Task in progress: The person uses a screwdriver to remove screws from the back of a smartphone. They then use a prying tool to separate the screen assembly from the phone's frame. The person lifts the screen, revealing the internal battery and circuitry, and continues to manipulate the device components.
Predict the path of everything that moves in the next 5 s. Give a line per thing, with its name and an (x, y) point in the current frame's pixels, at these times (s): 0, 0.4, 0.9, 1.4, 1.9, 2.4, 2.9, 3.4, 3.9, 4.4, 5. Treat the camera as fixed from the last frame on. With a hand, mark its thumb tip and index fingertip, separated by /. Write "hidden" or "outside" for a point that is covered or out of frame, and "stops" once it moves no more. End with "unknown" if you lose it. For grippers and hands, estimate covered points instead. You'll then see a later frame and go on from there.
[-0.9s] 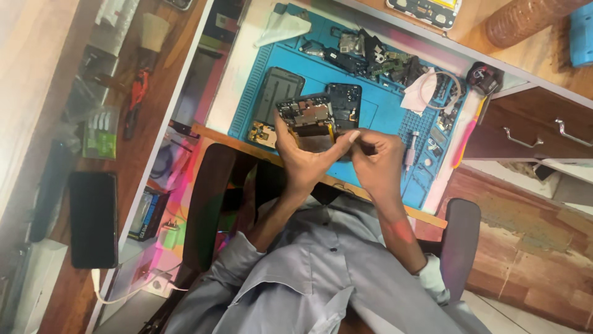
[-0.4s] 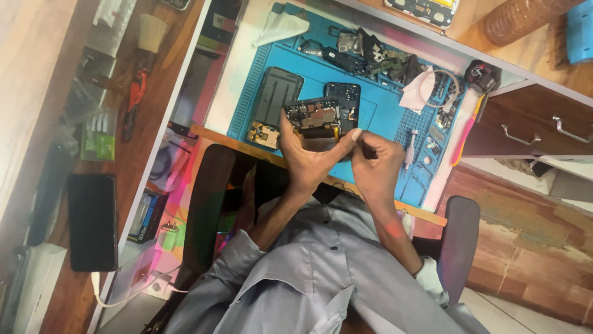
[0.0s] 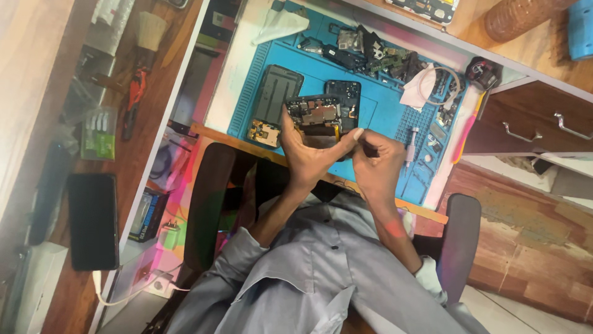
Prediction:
opened smartphone with exposed circuit board: (317, 122) (311, 108) (310, 116) (322, 118) (396, 128) (391, 126) (392, 132) (396, 133) (403, 139) stops
left hand: (356, 131)/(319, 101) (346, 119)/(314, 93) (346, 129)/(314, 99) (357, 133)/(325, 96) (405, 135)/(388, 95) (400, 148)/(387, 99) (407, 147)/(388, 101) (412, 143)/(388, 108) (434, 163)/(396, 115) (431, 159)/(393, 120) (430, 158)/(396, 119)
right hand: (355, 137)/(349, 143) (349, 128)/(349, 125) (347, 130)/(341, 122) (354, 137)/(348, 133) (416, 141)/(423, 132) (418, 158)/(412, 143) (418, 162)/(413, 150) (421, 161)/(422, 151) (434, 156)/(431, 140) (432, 153)/(426, 148) (432, 155)/(424, 146)

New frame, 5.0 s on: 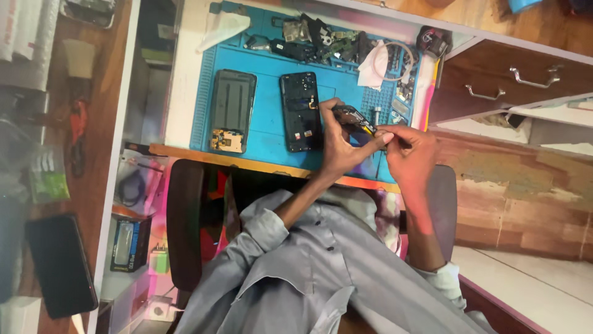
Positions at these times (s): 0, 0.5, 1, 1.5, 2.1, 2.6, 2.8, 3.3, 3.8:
opened smartphone with exposed circuit board: (356, 124) (354, 121) (355, 119) (336, 120) (303, 123) (296, 122) (293, 121) (271, 126) (250, 129)
left hand: (387, 136)/(347, 103) (383, 131)/(344, 96) (376, 129)/(355, 101) (366, 130)/(338, 107) (333, 134)/(303, 107) (323, 131)/(293, 106) (320, 129)/(281, 100) (298, 118)/(263, 101) (272, 118)/(244, 110)
right hand: (389, 131)/(381, 124) (388, 131)/(380, 121) (383, 131)/(382, 122) (363, 137)/(356, 140) (329, 144)/(323, 145) (320, 141)/(313, 141) (315, 139)/(310, 141) (307, 132)/(309, 125) (292, 148)/(297, 141)

